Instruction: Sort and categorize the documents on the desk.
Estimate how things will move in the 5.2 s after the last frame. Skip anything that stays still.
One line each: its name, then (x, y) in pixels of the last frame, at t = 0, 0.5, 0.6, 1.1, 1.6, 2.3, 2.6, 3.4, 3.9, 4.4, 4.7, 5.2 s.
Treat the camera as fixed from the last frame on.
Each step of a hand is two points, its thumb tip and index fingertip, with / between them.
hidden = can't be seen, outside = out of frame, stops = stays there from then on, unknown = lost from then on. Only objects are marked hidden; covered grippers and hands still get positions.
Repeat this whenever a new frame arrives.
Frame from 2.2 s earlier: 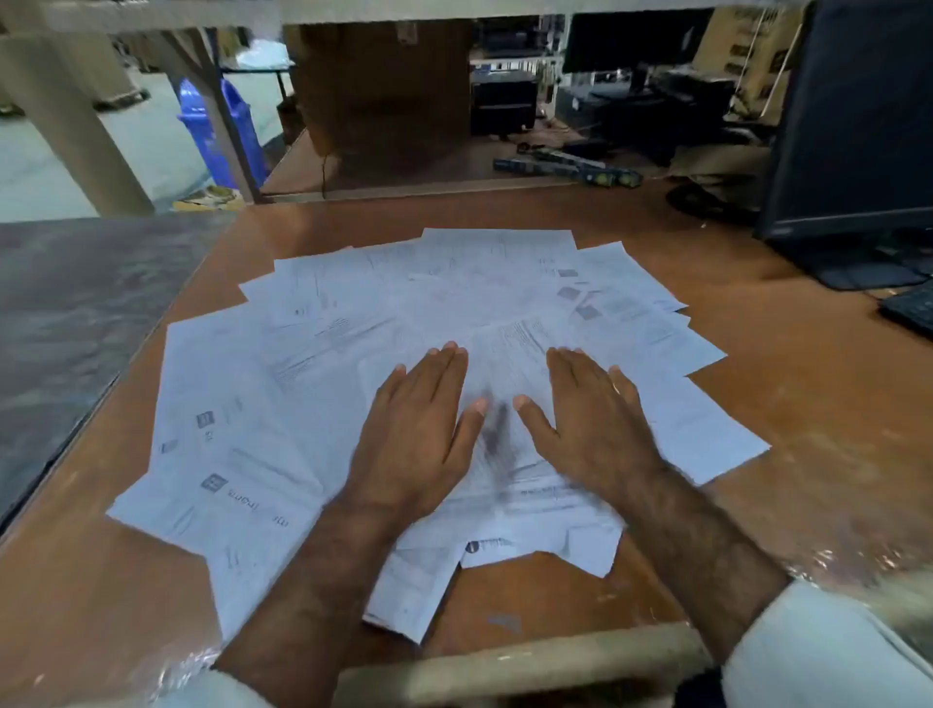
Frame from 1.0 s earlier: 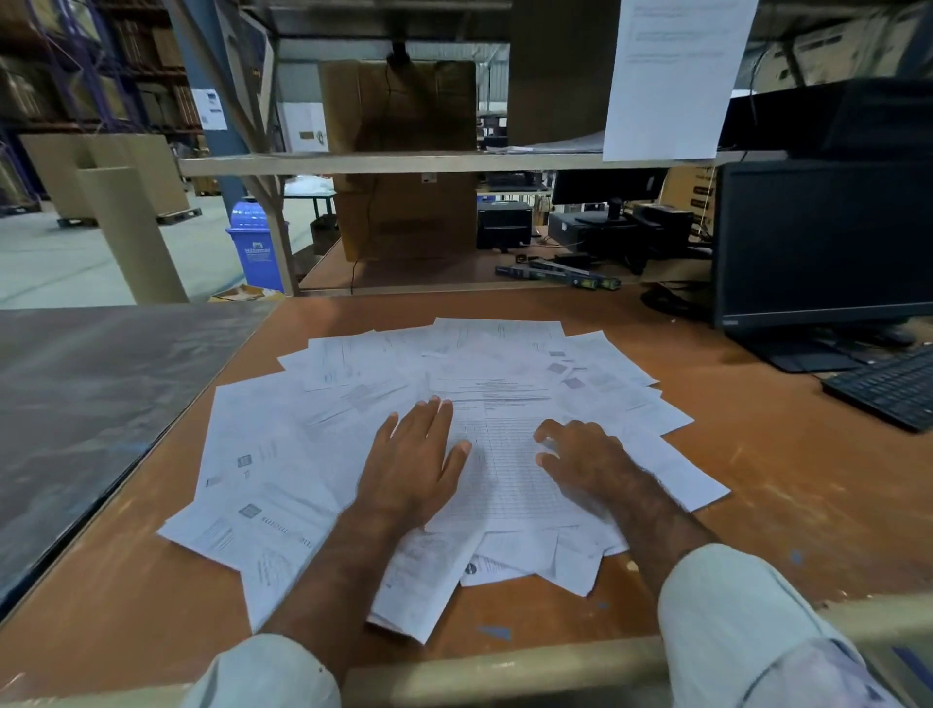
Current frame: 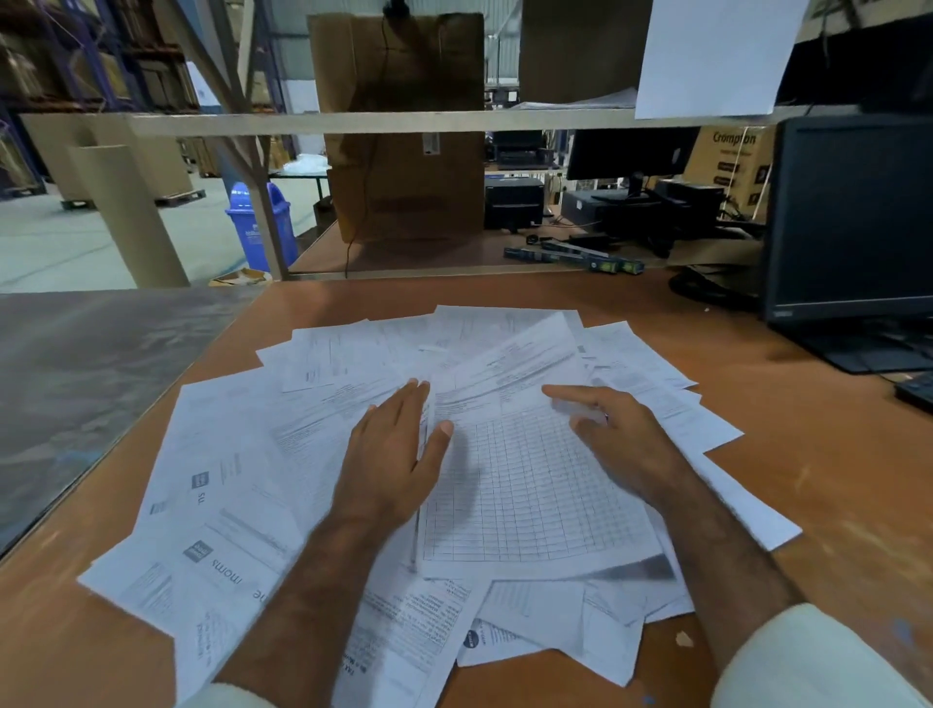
printed table form: (525, 460) (510, 398) (512, 406) (497, 409) (382, 405) (377, 426) (402, 435) (383, 427) (397, 439) hidden hidden hidden
signed form with table and grey bands: hidden hidden hidden hidden (575, 514) (555, 497) (578, 491) (590, 358) (540, 415) (465, 427) (471, 425) (302, 372)
left hand: (445, 423)/(424, 380) (437, 395)/(418, 357) (450, 408)/(422, 348) (441, 429)/(458, 387) (331, 419)/(340, 369) (327, 436)/(338, 394) (349, 435)/(363, 397) (341, 427)/(356, 393) (396, 413)/(397, 360) (411, 412)/(425, 379) (419, 408)/(424, 372) (272, 402)/(280, 371)
right hand: (574, 418)/(548, 392) (562, 403)/(560, 337) (555, 413)/(551, 346) (538, 413)/(536, 357) (500, 443)/(508, 411) (535, 427)/(561, 410) (565, 448)/(592, 404) (648, 363)/(649, 306) (574, 406)/(574, 354) (507, 431)/(516, 368) (515, 417)/(515, 365) (486, 440)/(482, 395)

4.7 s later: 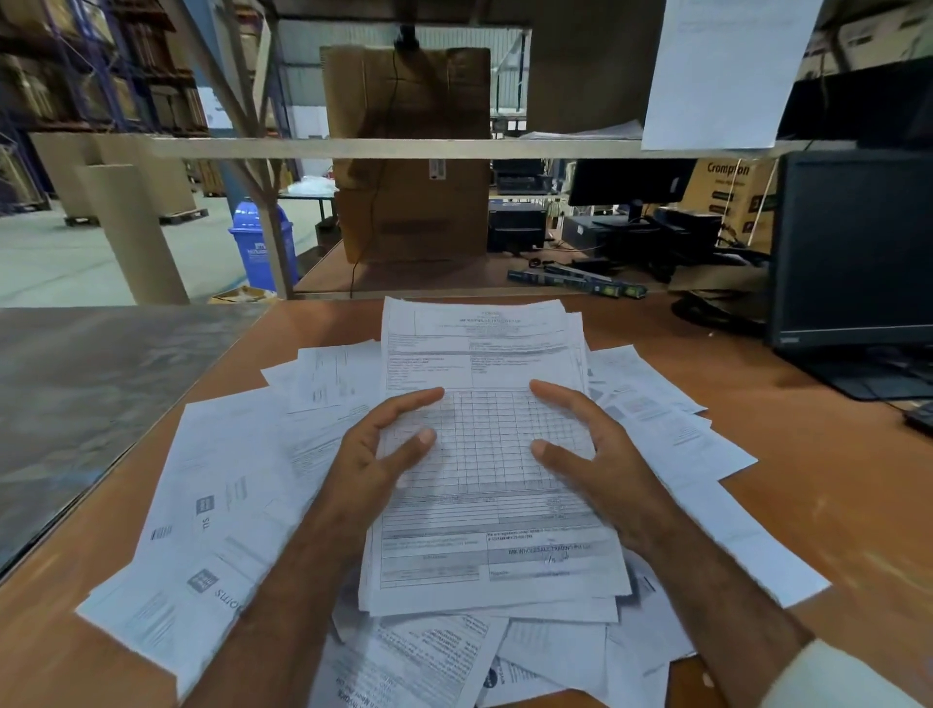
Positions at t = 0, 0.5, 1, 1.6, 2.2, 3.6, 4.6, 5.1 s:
signed form with table and grey bands: (488, 450) (317, 393) (349, 418) (416, 460) (412, 464) hidden hidden hidden
table sheet with round stamp: hidden (443, 519) (507, 518) (581, 490) (582, 432) (494, 457) (480, 482) (380, 434)
left hand: (435, 431)/(440, 395) (284, 423)/(293, 392) (295, 434)/(306, 406) (368, 463)/(379, 424) (362, 468)/(378, 424) (442, 431)/(443, 381) (423, 467)/(449, 431) (328, 451)/(343, 409)
right hand: (531, 442)/(532, 389) (503, 465)/(496, 418) (526, 483)/(552, 468) (589, 461)/(566, 427) (601, 423)/(610, 373) (547, 464)/(537, 439) (534, 447)/(520, 398) (558, 463)/(576, 492)

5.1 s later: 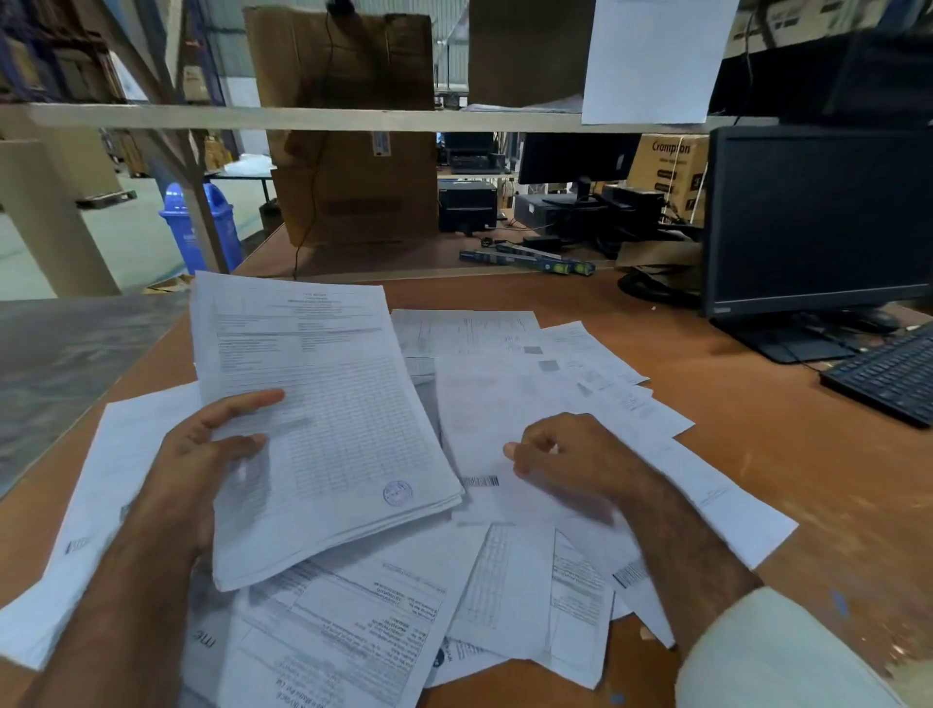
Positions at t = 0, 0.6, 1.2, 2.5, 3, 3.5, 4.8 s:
table sheet with round stamp: (321, 423) (349, 437) (358, 449) hidden hidden hidden hidden
invoice with barcode and QR code: (510, 423) (536, 449) (527, 383) (380, 441) (367, 435) (377, 449) hidden
invoice with barcode and QR code: (612, 533) (612, 533) (612, 533) (601, 493) (623, 514) (739, 399) (230, 415)
left hand: (265, 445)/(279, 400) (292, 450)/(311, 415) (306, 455)/(325, 414) (329, 454)/(342, 405) (305, 462)/(323, 414) (305, 482)/(335, 425) (181, 450)/(192, 393)
right hand: (505, 441)/(524, 468) (563, 436)/(555, 398) (548, 384)/(555, 341) (553, 441)/(575, 404) (634, 459)/(609, 436) (701, 305)/(693, 208) (375, 488)/(390, 407)

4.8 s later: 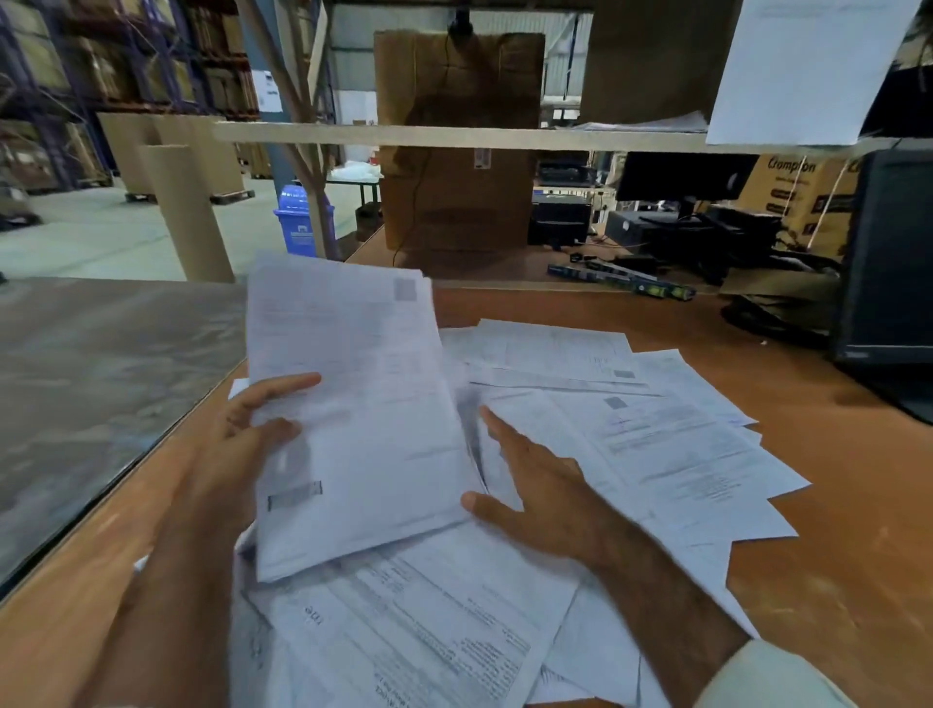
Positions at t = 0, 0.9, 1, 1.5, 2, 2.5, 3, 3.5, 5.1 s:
invoice with barcode and QR code: (357, 409) (357, 416) (366, 434) (450, 462) hidden hidden hidden hidden hidden
landscape invoice with moms logo: (518, 577) (574, 530) (590, 487) (577, 455) (475, 450) (406, 428) (386, 421) (393, 426) (433, 434)
signed invoice with QR code: (554, 358) (554, 358) (554, 358) (554, 358) (554, 358) (554, 358) (535, 352) (538, 359) (620, 393)
left hand: (300, 432)/(315, 382) (300, 436)/(316, 387) (310, 445)/(330, 402) (400, 423)/(411, 383) (400, 437)/(423, 387) (355, 439)/(374, 408) (348, 432)/(362, 403) (344, 432)/(358, 409) (380, 440)/(401, 417)
right hand: (465, 495)/(483, 417) (593, 439)/(557, 424) (642, 405)/(603, 392) (564, 434)/(572, 382) (519, 445)/(539, 378) (528, 463)/(543, 416) (543, 388)/(537, 359) (545, 385)/(530, 382) (635, 393)/(627, 353)

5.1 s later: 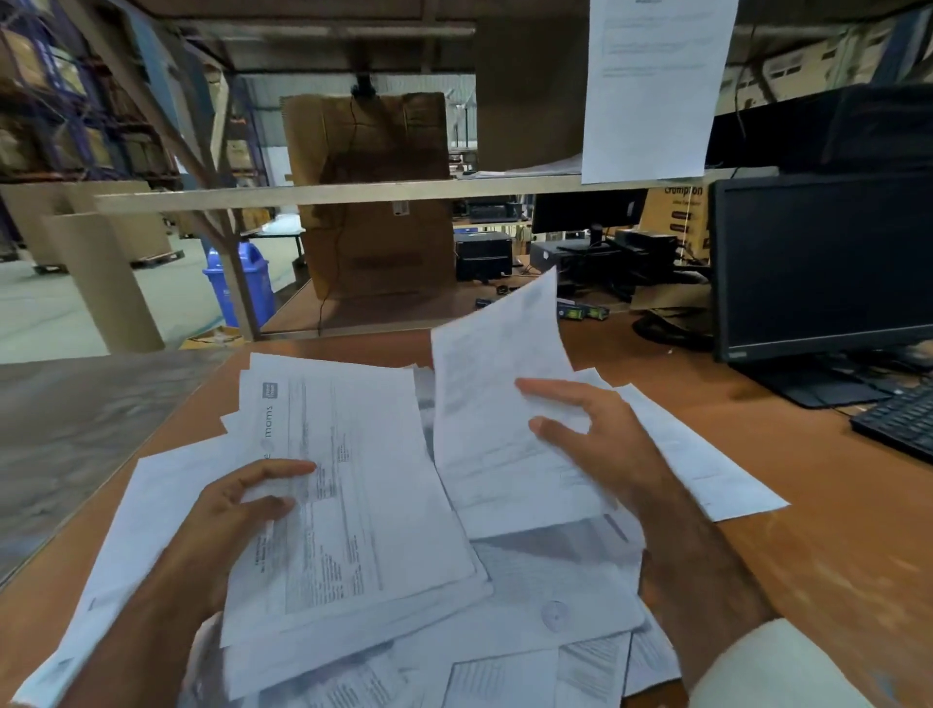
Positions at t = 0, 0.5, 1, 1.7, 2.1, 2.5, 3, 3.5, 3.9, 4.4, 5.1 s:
landscape invoice with moms logo: (343, 489) (289, 566) hidden hidden hidden hidden hidden hidden hidden hidden hidden
signed invoice with QR code: (510, 423) (425, 505) (386, 501) (381, 525) (383, 498) (327, 492) (333, 495) (346, 496) hidden hidden hidden
table sheet with round stamp: (539, 584) hidden hidden hidden hidden (506, 542) (515, 458) (506, 467) (412, 503) (390, 495) (341, 493)
form with central QR code: (700, 460) (700, 460) (700, 460) (700, 460) (700, 460) (700, 460) (700, 460) (700, 460) (700, 460) (700, 460) (652, 449)
left hand: (291, 503)/(311, 476) (312, 476)/(312, 436) (274, 424)/(262, 396) (327, 514)/(354, 468) (334, 515)/(352, 466) (279, 520)/(294, 469) (282, 521)/(299, 473) (312, 510)/(320, 448) (332, 471)/(316, 411) (340, 493)/(348, 443) (298, 507)/(305, 457)
right hand: (532, 419)/(520, 382) (484, 502)/(478, 429) (471, 493)/(461, 445) (450, 527)/(422, 471) (442, 474)/(426, 448) (512, 507)/(547, 449) (539, 442)/(534, 379) (505, 455)/(510, 396) (455, 476)/(460, 409) (437, 479)/(438, 426) (581, 461)/(577, 455)

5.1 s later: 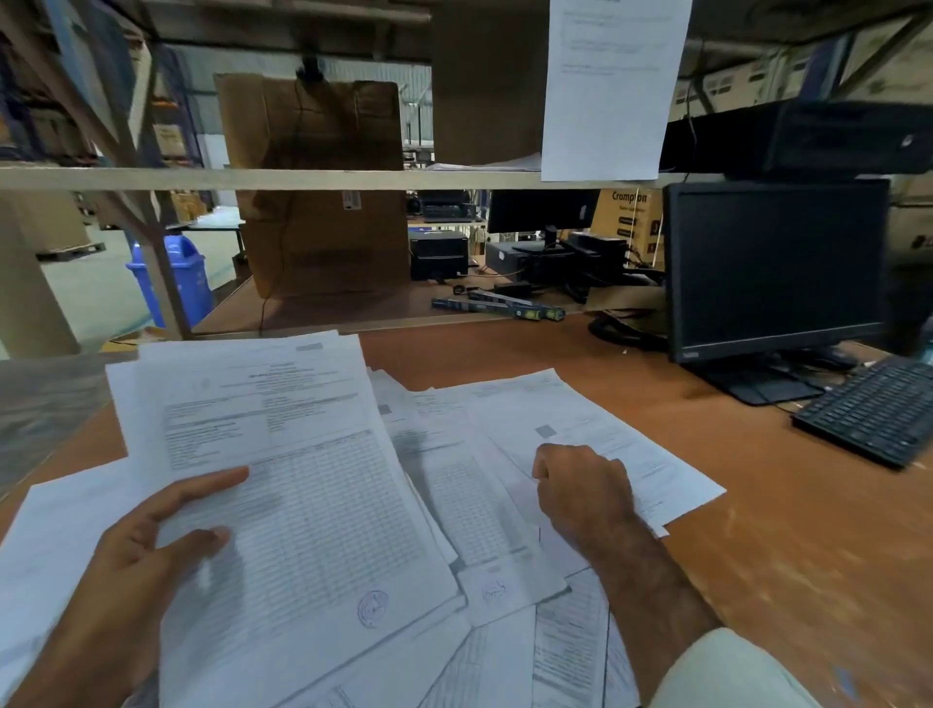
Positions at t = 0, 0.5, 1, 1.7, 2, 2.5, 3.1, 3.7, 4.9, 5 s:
table sheet with round stamp: (284, 518) (243, 510) (277, 526) (286, 530) (270, 530) hidden hidden hidden hidden hidden
form with central QR code: (620, 453) (489, 468) (481, 494) (476, 455) (440, 458) (274, 564) (132, 555) (249, 569) (131, 620) (72, 650)
table sheet with faint stamp: (466, 504) (466, 504) hidden hidden hidden hidden (395, 533) (458, 543) (380, 531) (367, 535)
left hand: (232, 535)/(241, 478) (196, 536)/(206, 482) (218, 541)/(234, 487) (228, 546)/(247, 492) (239, 513)/(242, 459) (283, 539)/(298, 467) (103, 560)/(115, 495) (213, 562)/(233, 499) (271, 505)/(253, 441) (267, 496)/(253, 431)
right hand: (548, 466)/(543, 460) (548, 445)/(530, 452) (483, 504)/(506, 448) (546, 427)/(517, 387) (516, 421)/(504, 382) (383, 493)/(385, 432) (388, 550)/(400, 493) (454, 523)/(483, 452) (451, 494)/(446, 429) (439, 497)/(437, 431)

